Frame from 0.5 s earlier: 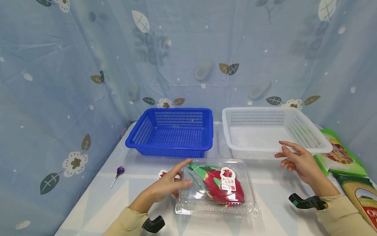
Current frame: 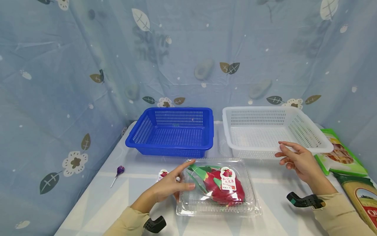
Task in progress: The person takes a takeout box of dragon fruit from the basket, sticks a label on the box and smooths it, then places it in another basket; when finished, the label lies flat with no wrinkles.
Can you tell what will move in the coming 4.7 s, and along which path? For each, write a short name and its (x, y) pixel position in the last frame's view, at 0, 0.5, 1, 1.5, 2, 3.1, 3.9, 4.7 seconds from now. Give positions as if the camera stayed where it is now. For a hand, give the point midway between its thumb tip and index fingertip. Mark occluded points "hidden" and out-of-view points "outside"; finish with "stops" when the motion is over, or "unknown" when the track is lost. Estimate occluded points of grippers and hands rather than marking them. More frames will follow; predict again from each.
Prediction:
clear plastic takeout box of dragon fruit: (218, 187) (218, 188) (219, 188) (220, 188) (221, 185) (222, 133) (247, 112) (263, 118)
left hand: (193, 174) (192, 177) (193, 178) (193, 180) (192, 176) (194, 127) (223, 103) (244, 108)

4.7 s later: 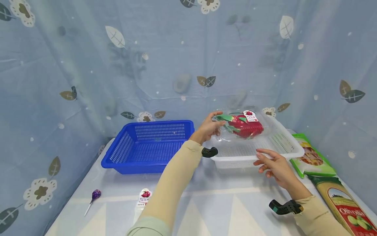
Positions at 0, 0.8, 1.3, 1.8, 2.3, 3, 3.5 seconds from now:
clear plastic takeout box of dragon fruit: (240, 127) (244, 136) stops
left hand: (222, 117) (230, 126) (231, 127) (230, 128) (230, 131) (229, 132) (229, 128)

